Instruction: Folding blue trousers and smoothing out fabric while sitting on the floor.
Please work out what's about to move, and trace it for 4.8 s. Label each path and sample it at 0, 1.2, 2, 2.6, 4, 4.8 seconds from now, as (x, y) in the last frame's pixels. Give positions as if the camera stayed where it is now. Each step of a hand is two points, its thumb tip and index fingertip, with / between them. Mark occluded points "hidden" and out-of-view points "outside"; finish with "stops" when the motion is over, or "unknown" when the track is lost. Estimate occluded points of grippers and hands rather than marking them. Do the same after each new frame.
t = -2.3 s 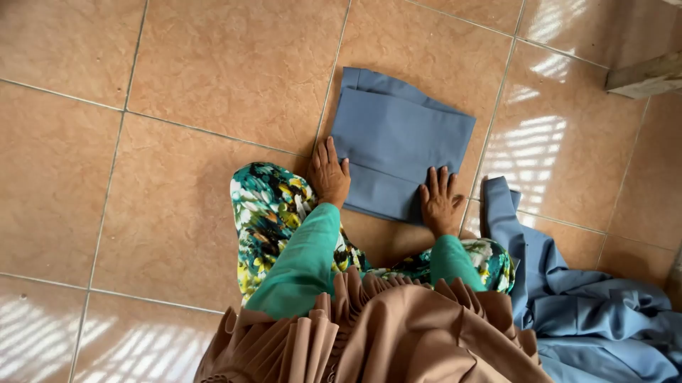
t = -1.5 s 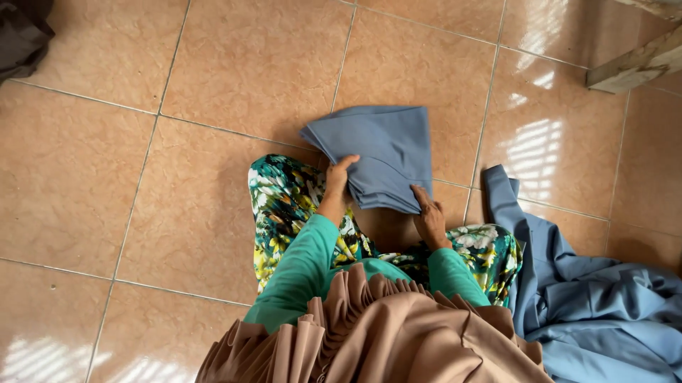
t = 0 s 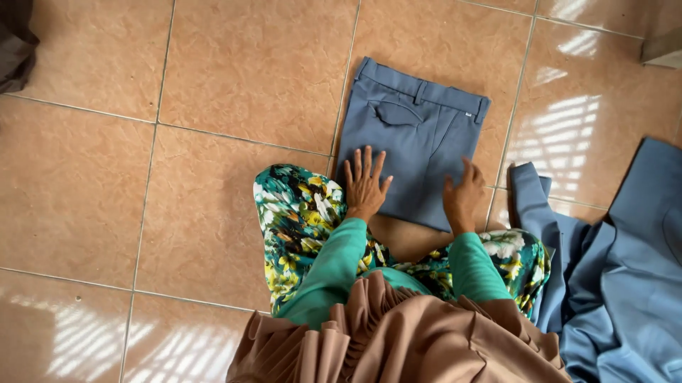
blue trousers: (410, 144) (416, 139) (416, 139) (416, 139) (282, 165) (185, 199)
left hand: (390, 177)/(383, 152) (386, 176)/(382, 153) (388, 176)/(386, 151) (389, 177)/(387, 152) (214, 189)/(205, 176) (218, 257)/(188, 271)
right hand: (448, 177)/(464, 158) (364, 132)/(367, 104) (421, 175)/(436, 152) (452, 182)/(469, 165) (351, 109)/(353, 96) (247, 169)/(239, 150)

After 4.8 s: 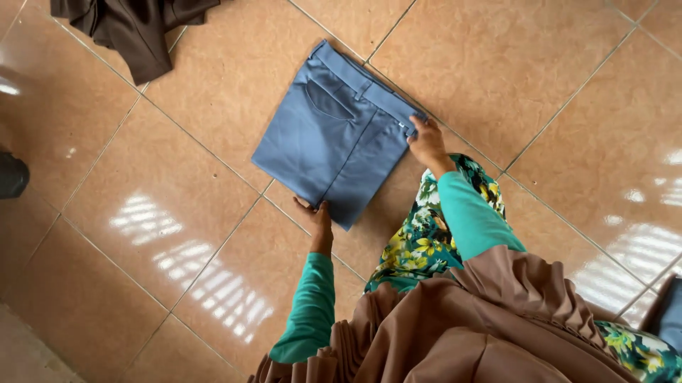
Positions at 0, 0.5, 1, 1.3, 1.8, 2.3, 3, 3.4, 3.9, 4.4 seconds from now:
blue trousers: (336, 133) (333, 129) (360, 131) stops
left hand: (328, 199)/(294, 196) (342, 191)/(313, 173) (391, 135)/(370, 107) (431, 130)/(417, 98) (535, 165)/(538, 130) (642, 325)/(666, 317) outside/(623, 382) (654, 282)/(623, 264) outside outside/(672, 232)
right hand: (408, 135)/(411, 115) (413, 137)/(414, 114) (429, 130)/(440, 100) (466, 138)/(483, 110) (552, 188)/(579, 170) outside outside outside outside outside

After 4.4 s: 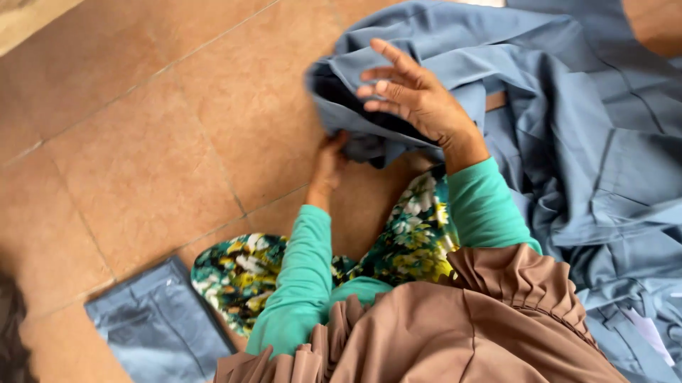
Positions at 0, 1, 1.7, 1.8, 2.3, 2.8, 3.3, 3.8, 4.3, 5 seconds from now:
blue trousers: (458, 85) (361, 130) (257, 173) (259, 180) (284, 182) (292, 176) (230, 158) (233, 179) (223, 174) (271, 165)
left hand: (348, 124)/(348, 119) (270, 189)/(260, 187) (194, 227)/(204, 234) (193, 229)/(207, 233) (229, 213)/(230, 211) (145, 250)/(174, 231) (120, 267)/(141, 242) (86, 255)/(110, 227) (60, 258)/(92, 230) (151, 239)/(166, 246)
right hand: (376, 88)/(376, 43) (350, 123)/(354, 123) (209, 181)/(195, 164) (199, 238)/(198, 217) (257, 217)/(248, 203) (320, 189)/(305, 176) (265, 129)/(261, 114) (304, 166)/(279, 139) (322, 130)/(317, 118) (292, 190)/(272, 187)

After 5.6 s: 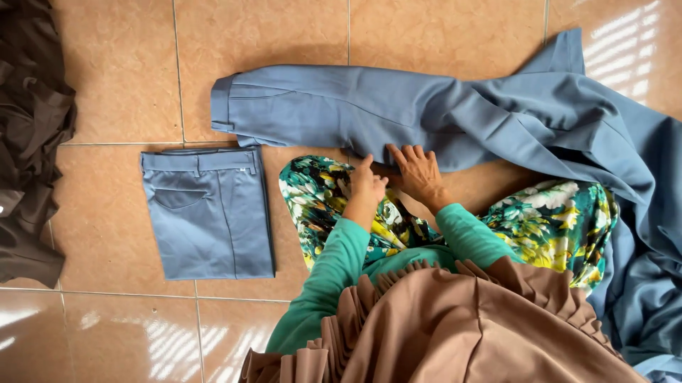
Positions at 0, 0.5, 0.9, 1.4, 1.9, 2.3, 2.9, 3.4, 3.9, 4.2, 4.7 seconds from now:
blue trousers: (410, 115) (416, 112) (396, 99) (366, 93) (356, 93) (339, 85) (355, 62) (341, 102) (348, 102) (362, 100) (481, 136)
left hand: (373, 155)/(359, 171) (366, 123)/(360, 129) (314, 106)/(311, 112) (254, 76)/(254, 81) (253, 79)/(251, 88) (215, 73)/(219, 85) (211, 105)/(217, 110) (328, 119)/(322, 104) (383, 160)/(379, 153) (393, 148)/(385, 129) (509, 189)/(507, 170)
right hand: (387, 178)/(390, 144) (422, 154)/(422, 135) (444, 142)/(444, 125) (477, 119)/(480, 109) (430, 150)/(425, 149) (418, 120)/(425, 125) (522, 103)/(511, 89) (520, 138)/(533, 124) (508, 132)/(518, 128) (528, 144)/(540, 132) (670, 136)/outside

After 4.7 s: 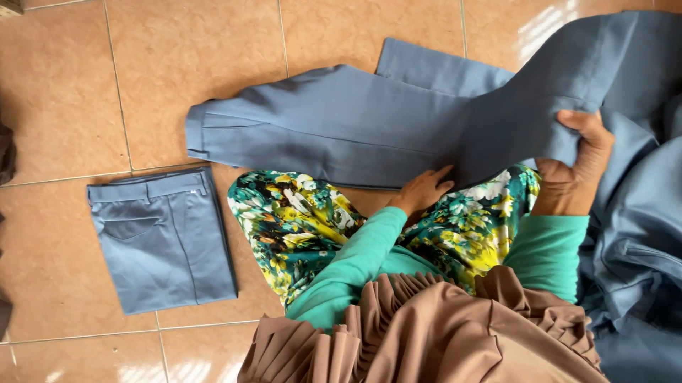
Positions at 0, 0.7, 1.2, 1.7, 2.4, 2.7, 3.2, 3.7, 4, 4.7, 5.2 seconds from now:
blue trousers: (416, 133) (347, 128) (347, 131) (349, 129) (330, 89) (320, 114) (322, 111) (336, 112) (401, 119) (369, 119) (371, 116)
left hand: (452, 181)/(451, 164) (349, 153)/(343, 158) (233, 155)/(218, 167) (238, 119)/(235, 140) (208, 72)/(209, 74) (237, 146)/(192, 155) (335, 144)/(321, 121) (346, 155)/(343, 134) (422, 170)/(416, 145) (320, 140)/(312, 133) (324, 154)/(293, 142)
right hand: (561, 115)/(568, 82) (374, 174)/(377, 141) (343, 192)/(342, 156) (364, 185)/(344, 154) (389, 162)/(376, 132) (383, 172)/(371, 147) (448, 139)/(460, 133) (476, 137)/(480, 125) (507, 123)/(508, 88) (398, 159)/(404, 134) (394, 174)/(413, 143)

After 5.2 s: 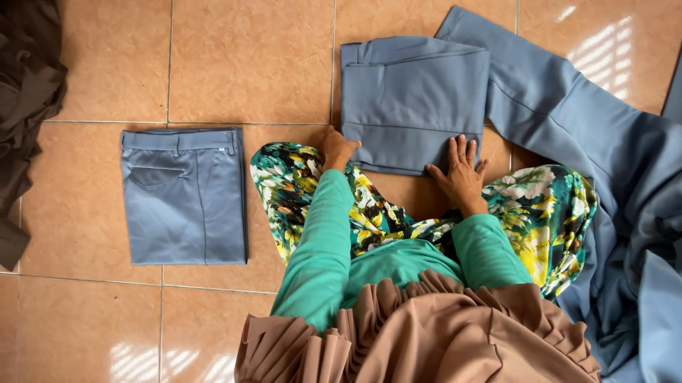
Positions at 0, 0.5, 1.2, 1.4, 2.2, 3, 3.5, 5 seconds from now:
blue trousers: (412, 106) (392, 109) (400, 109) (404, 110) (418, 112) (418, 112) (418, 112) (416, 104)
left hand: (357, 141)/(328, 125) (352, 134)/(354, 128) (423, 162)/(419, 155) (403, 166)/(404, 157) (408, 153)/(403, 128) (411, 156)/(410, 131) (416, 159)/(412, 137) (408, 172)/(408, 192)
right hand: (428, 166)/(452, 138) (428, 177)/(426, 140) (431, 160)/(451, 148) (445, 158)/(462, 142) (417, 132)/(434, 108) (453, 57)/(472, 40) (408, 64)/(417, 38) (443, 154)/(465, 145)

